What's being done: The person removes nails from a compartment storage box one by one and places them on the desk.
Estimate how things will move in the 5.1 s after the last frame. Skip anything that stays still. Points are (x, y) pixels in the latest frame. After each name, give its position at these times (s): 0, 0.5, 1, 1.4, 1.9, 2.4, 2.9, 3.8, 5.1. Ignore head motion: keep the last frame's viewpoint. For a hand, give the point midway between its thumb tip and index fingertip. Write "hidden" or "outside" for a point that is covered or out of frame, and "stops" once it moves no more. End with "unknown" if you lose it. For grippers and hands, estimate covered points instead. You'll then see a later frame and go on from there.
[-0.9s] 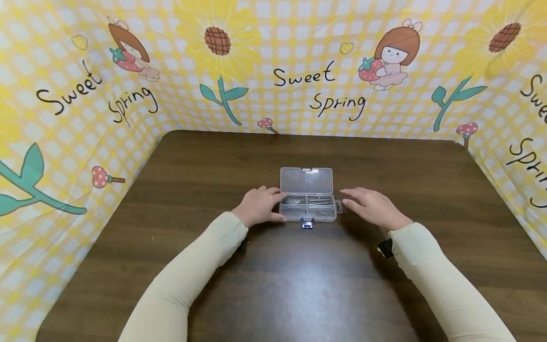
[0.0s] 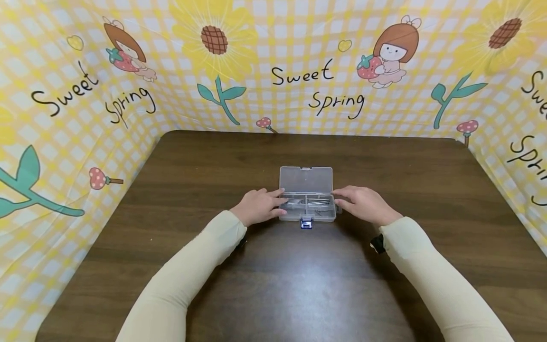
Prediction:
thin metal nail: hidden hidden hidden hidden hidden hidden hidden (319, 198) (344, 186)
right hand: (325, 197) (320, 200) (320, 202) (317, 200) (316, 200) (316, 202) (315, 203) (317, 203) (343, 193)

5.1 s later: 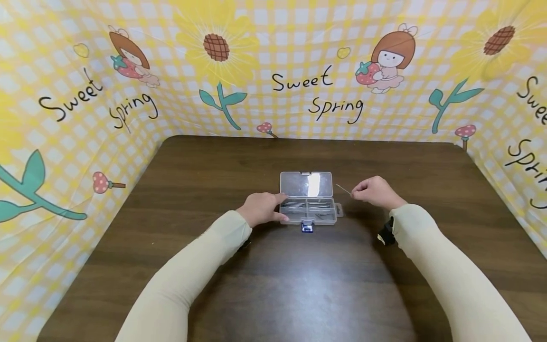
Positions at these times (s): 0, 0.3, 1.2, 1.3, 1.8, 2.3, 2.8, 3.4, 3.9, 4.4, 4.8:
thin metal nail: (344, 189) (363, 188) (376, 202) stops
right hand: (343, 196) (358, 196) (369, 210) (369, 212) (368, 212) (367, 212) (356, 196) (324, 197) (311, 200) (311, 203) (311, 206)

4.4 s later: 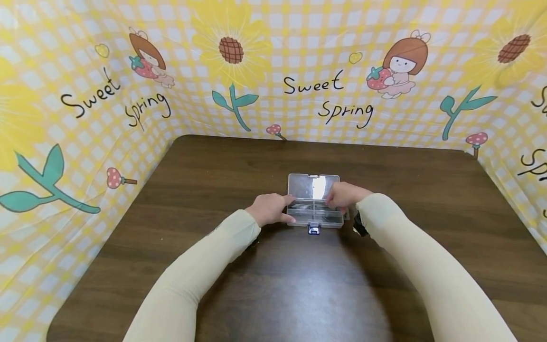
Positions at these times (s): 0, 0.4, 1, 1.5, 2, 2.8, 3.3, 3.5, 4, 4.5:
thin metal nail: hidden hidden hidden hidden hidden hidden (340, 198) (347, 198) (383, 197) (393, 202)
right hand: (319, 205) (319, 209) (325, 210) (325, 208) (320, 211) (326, 207) (337, 204) (346, 204) (379, 205) (387, 209)

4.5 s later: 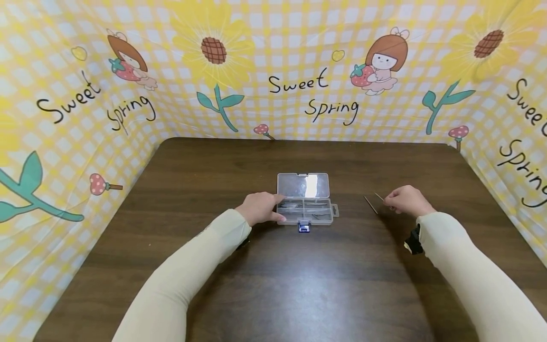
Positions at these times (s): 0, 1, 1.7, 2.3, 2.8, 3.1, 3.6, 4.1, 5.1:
right hand: (374, 204) (368, 208) (365, 206) (361, 198) (336, 197) (322, 197) (307, 201) (305, 205) (309, 207)

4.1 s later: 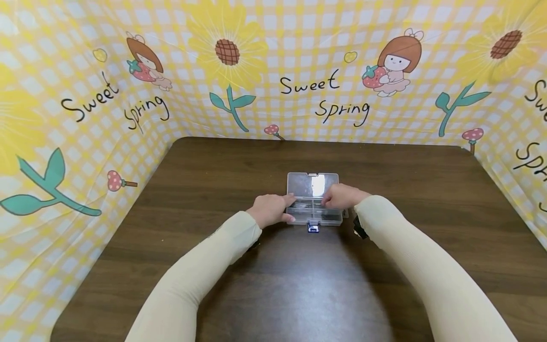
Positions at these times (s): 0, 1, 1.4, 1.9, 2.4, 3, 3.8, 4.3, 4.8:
thin metal nail: hidden hidden hidden hidden hidden (323, 194) (350, 190) (378, 193) (393, 192)
right hand: (314, 205) (319, 208) (317, 207) (321, 208) (318, 211) (317, 201) (342, 195) (367, 195) (383, 196)

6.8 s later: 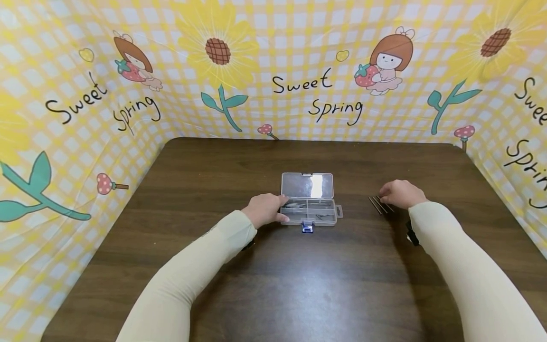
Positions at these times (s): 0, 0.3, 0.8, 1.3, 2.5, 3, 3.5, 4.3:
right hand: (369, 197) (356, 192) (326, 192) (310, 200) (310, 209) (315, 207) unknown

